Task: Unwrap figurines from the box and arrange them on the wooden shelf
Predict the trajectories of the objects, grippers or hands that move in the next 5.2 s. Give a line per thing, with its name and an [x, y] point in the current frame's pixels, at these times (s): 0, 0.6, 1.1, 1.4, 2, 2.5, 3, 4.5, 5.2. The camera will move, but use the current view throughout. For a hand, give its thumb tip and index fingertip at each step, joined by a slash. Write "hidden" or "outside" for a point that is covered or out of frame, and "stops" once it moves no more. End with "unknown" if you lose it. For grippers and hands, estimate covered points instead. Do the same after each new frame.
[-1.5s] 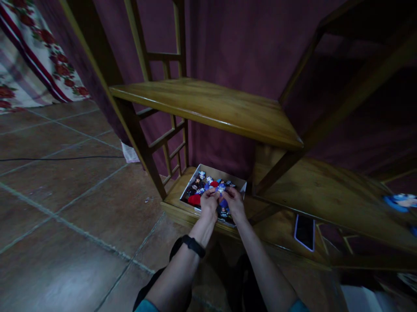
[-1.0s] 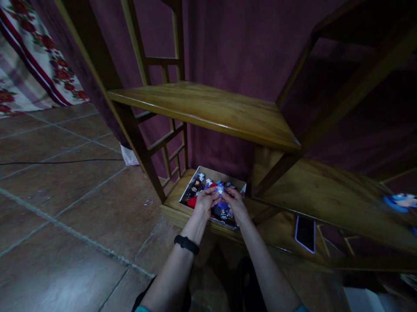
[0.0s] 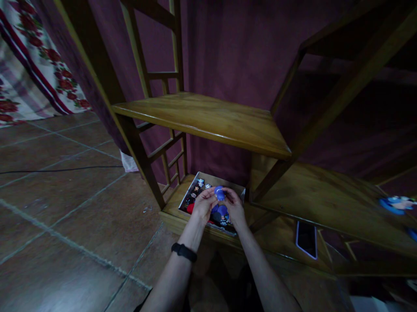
small purple and white figurine: [220, 194] [221, 193] [218, 195] [218, 196] [219, 195] [221, 194] [224, 194] [239, 269] [245, 285]
left hand: [219, 196]/[216, 189] [220, 198]/[218, 192] [218, 198]/[217, 194] [217, 198]/[216, 194] [218, 198]/[216, 190] [219, 193]/[216, 189] [222, 195]/[220, 191] [236, 276]/[234, 265] [244, 288]/[235, 277]
right hand: [222, 197]/[223, 190] [222, 198]/[221, 193] [223, 197]/[221, 194] [222, 196]/[222, 193] [224, 198]/[226, 191] [221, 198]/[223, 190] [222, 197]/[224, 190] [249, 285]/[242, 267] [251, 306]/[244, 288]

